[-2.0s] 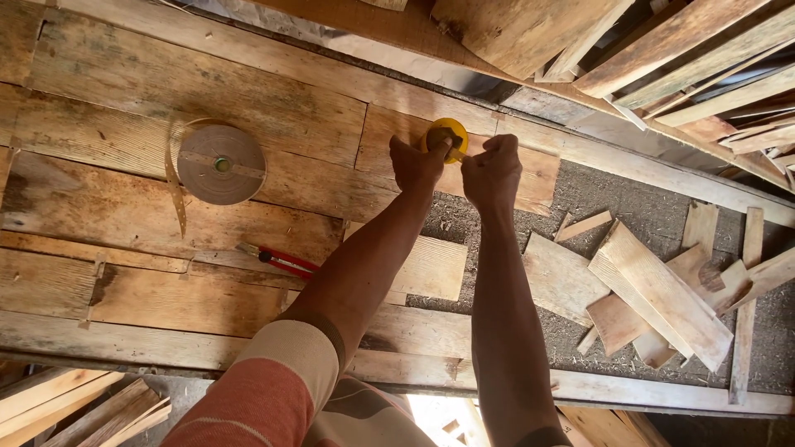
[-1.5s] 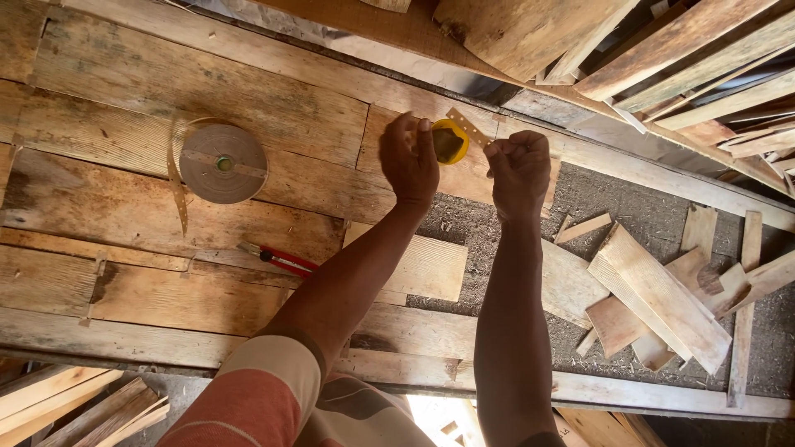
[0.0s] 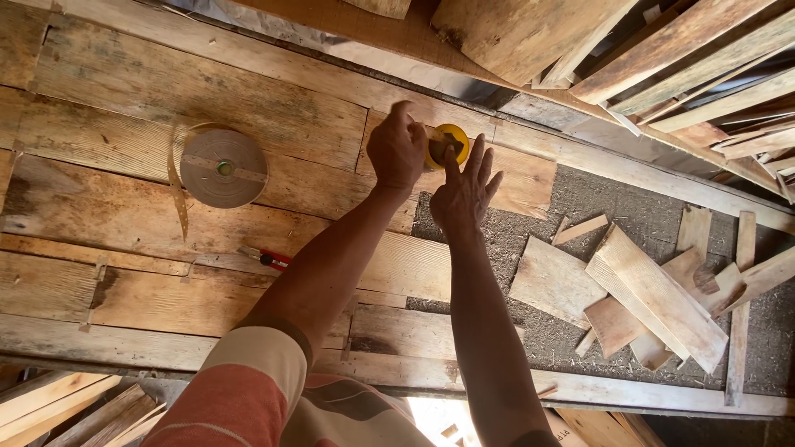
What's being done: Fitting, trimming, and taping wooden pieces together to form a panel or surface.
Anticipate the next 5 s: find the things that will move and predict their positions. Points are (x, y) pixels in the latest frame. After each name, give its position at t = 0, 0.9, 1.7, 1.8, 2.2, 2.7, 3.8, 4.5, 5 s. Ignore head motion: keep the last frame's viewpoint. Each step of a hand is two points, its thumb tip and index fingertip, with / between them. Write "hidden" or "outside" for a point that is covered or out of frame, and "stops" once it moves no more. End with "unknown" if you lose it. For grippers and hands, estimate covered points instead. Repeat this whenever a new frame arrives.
perforated paper tape strip: (431, 132) (439, 136) (313, 238) (304, 254) (274, 280) (245, 299) (325, 254) (350, 208) (347, 200)
red utility knife: (270, 258) (270, 258) (270, 258) (270, 258) (270, 258) (201, 320) (329, 232) (342, 179) (337, 176)
left hand: (421, 121)/(415, 105) (437, 137)/(432, 121) (294, 237)/(278, 230) (286, 248)/(269, 240) (277, 279)/(247, 264) (246, 303)/(245, 301) (319, 253)/(320, 254) (354, 214)/(355, 219) (350, 202)/(353, 218)
right hand: (452, 196)/(448, 147) (449, 192)/(443, 141) (329, 242)/(337, 220) (320, 247)/(330, 229) (286, 270)/(292, 252) (230, 298)/(236, 273) (335, 245)/(345, 242) (349, 190)/(357, 189) (348, 187)/(353, 181)

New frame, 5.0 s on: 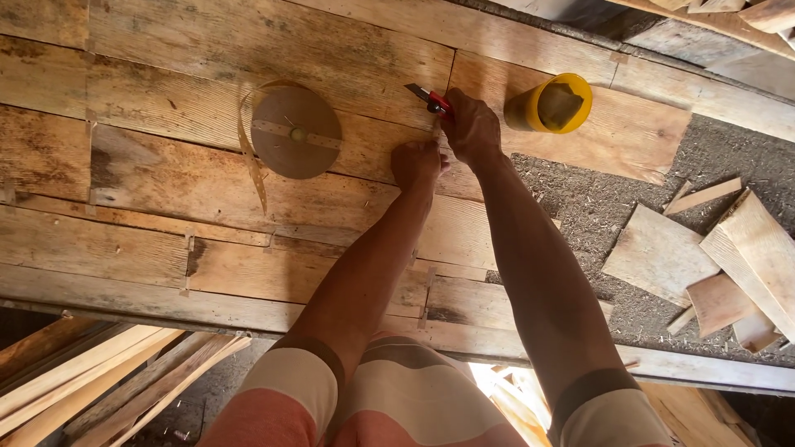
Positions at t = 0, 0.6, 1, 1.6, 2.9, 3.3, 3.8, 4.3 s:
perforated paper tape strip: (437, 130) (436, 132) (439, 127) (436, 129) (429, 140) stops
red utility knife: (436, 103) (436, 103) (455, 81) (454, 93) (456, 138) (458, 139) (452, 136) (460, 145)
right hand: (441, 115)/(447, 108) (439, 116)/(448, 106) (451, 97)/(460, 100) (436, 120)/(457, 106) (462, 144)/(457, 131) (466, 140)/(456, 132) (458, 129)/(454, 130) (464, 140)/(462, 134)

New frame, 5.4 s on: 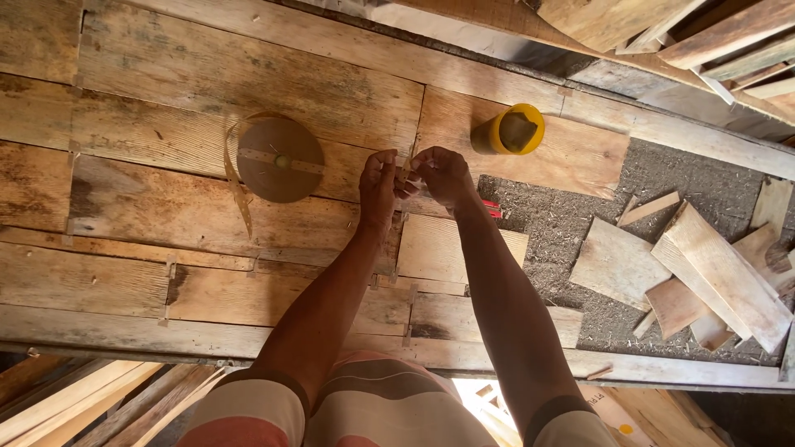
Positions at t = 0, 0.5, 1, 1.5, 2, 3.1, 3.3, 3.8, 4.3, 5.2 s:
perforated paper tape strip: (405, 165) (408, 136) (432, 84) (428, 73) (427, 70) (429, 64) (430, 66) (429, 73) stops
left hand: (388, 154)/(398, 151) (396, 114)/(399, 125) (397, 112)/(409, 92) (401, 118)/(425, 75) (405, 115)/(423, 70) (403, 110)/(410, 64) (402, 109)/(408, 60) (416, 146)/(408, 70) (413, 151)/(413, 81) (405, 135)/(427, 107)
right hand: (413, 163)/(415, 166) (419, 116)/(420, 120) (437, 86)/(436, 86) (438, 73)/(435, 73) (430, 67)/(441, 63) (428, 73)/(445, 63) (429, 67)/(447, 68) (423, 126)/(436, 122) (415, 136)/(436, 128) (410, 153)/(433, 130)

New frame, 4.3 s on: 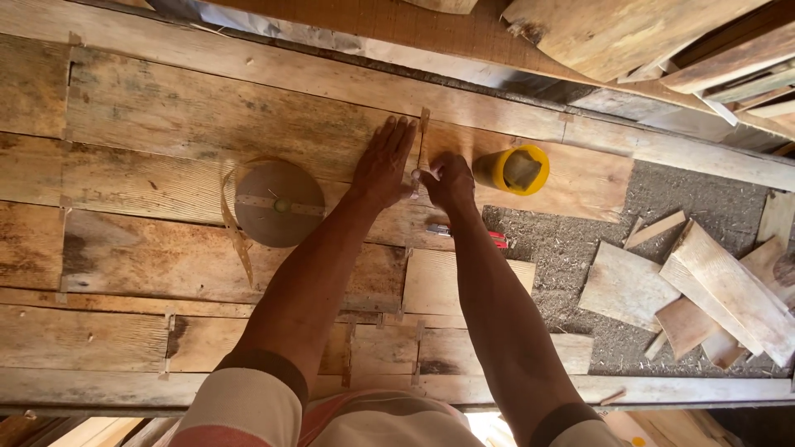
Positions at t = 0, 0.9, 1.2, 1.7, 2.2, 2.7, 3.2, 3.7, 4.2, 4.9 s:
left hand: (413, 190)/(411, 122) (404, 176)/(425, 147) (402, 180)/(426, 148) (403, 176)/(425, 146) (403, 165)/(414, 125) (413, 137)/(426, 106) (396, 112)/(430, 89) (385, 173)/(410, 144) (303, 384)/(281, 362) (257, 373)/(232, 358)
right hand: (414, 175)/(435, 166) (410, 194)/(433, 171) (415, 182)/(435, 171) (411, 196)/(433, 170) (412, 182)/(432, 143) (420, 178)/(418, 140) (420, 174)/(420, 142) (418, 174)/(420, 138) (412, 189)/(417, 140) (455, 309)/(469, 289)

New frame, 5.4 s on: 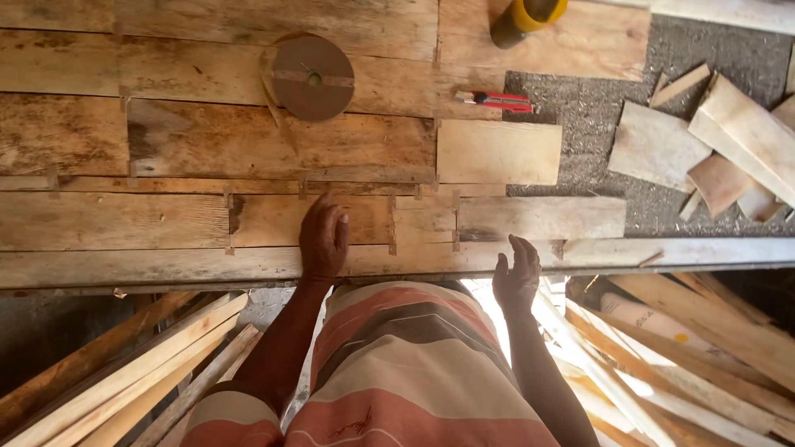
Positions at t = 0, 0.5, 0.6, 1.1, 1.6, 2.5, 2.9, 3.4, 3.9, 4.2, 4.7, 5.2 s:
short thin wood strip: (679, 84) (679, 84) (679, 84) (679, 84) (679, 84) (679, 84) (679, 84) (679, 84) (679, 84) (706, 69) (705, 68) (665, 135)
left hand: (341, 213)/(336, 207) (390, 268)/(385, 241) (395, 273)/(386, 243) (428, 271)/(387, 242) (431, 272)/(391, 242) (427, 274)/(387, 246) (442, 259)/(396, 245) (575, 251)/(549, 225) (582, 249)/(563, 225) (584, 255)/(562, 235) (583, 253)/(559, 234) (620, 230)/(600, 210)
right hand: (503, 256)/(511, 237) (515, 268)/(527, 250) (524, 270)/(537, 251) (563, 263)/(584, 241) (563, 267)/(585, 243) (556, 268)/(581, 240) (604, 255)/(610, 236) (728, 191)/(767, 137) (666, 101)/(650, 96) (658, 91)/(639, 82) (659, 84)/(645, 82) (713, 67)/(716, 62)

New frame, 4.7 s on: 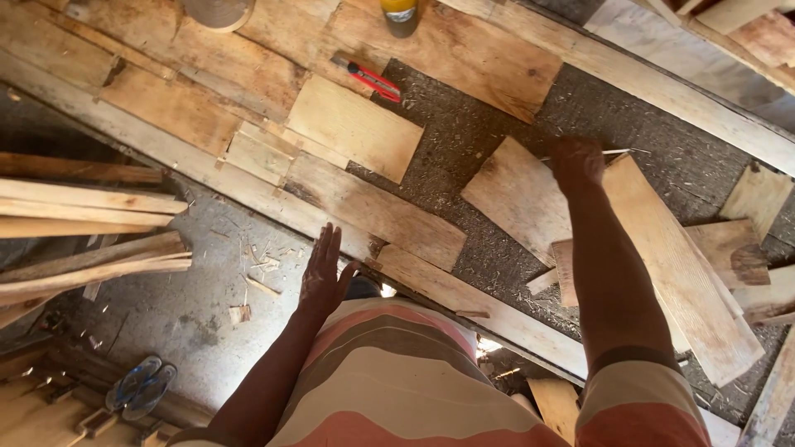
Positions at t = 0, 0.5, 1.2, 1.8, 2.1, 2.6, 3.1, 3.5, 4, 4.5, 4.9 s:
short thin wood strip: (604, 153) (494, 187) (321, 242) (303, 272) hidden hidden hidden hidden hidden hidden hidden
long pale wood plank: (681, 267) (681, 267) (681, 267) (681, 267) (681, 267) (681, 267) (681, 267) (681, 267) (653, 289) (698, 341) (704, 345)
wide short wood board: (518, 199) (518, 199) (518, 199) (518, 199) (518, 199) (518, 199) (518, 199) (518, 199) (518, 199) (493, 226) (508, 241)
left hand: (356, 263)/(334, 228) (383, 250)/(372, 220) (323, 258)/(325, 249) (280, 261)/(283, 262) (268, 237)/(262, 245) (268, 218)/(227, 212) (334, 252)/(312, 229) (371, 279)/(342, 250) (431, 252)/(420, 226) (452, 233)/(435, 197) (457, 236)/(439, 207)
right hand: (562, 157)/(553, 151) (598, 148)/(601, 143) (322, 252)/(327, 245) (350, 265)/(354, 250) (380, 267)/(386, 253) (428, 301)/(442, 288) (569, 331)/(611, 307) (602, 339)/(663, 281) (621, 349)/(691, 289) (635, 376)/(739, 379) (630, 346)/(717, 340)

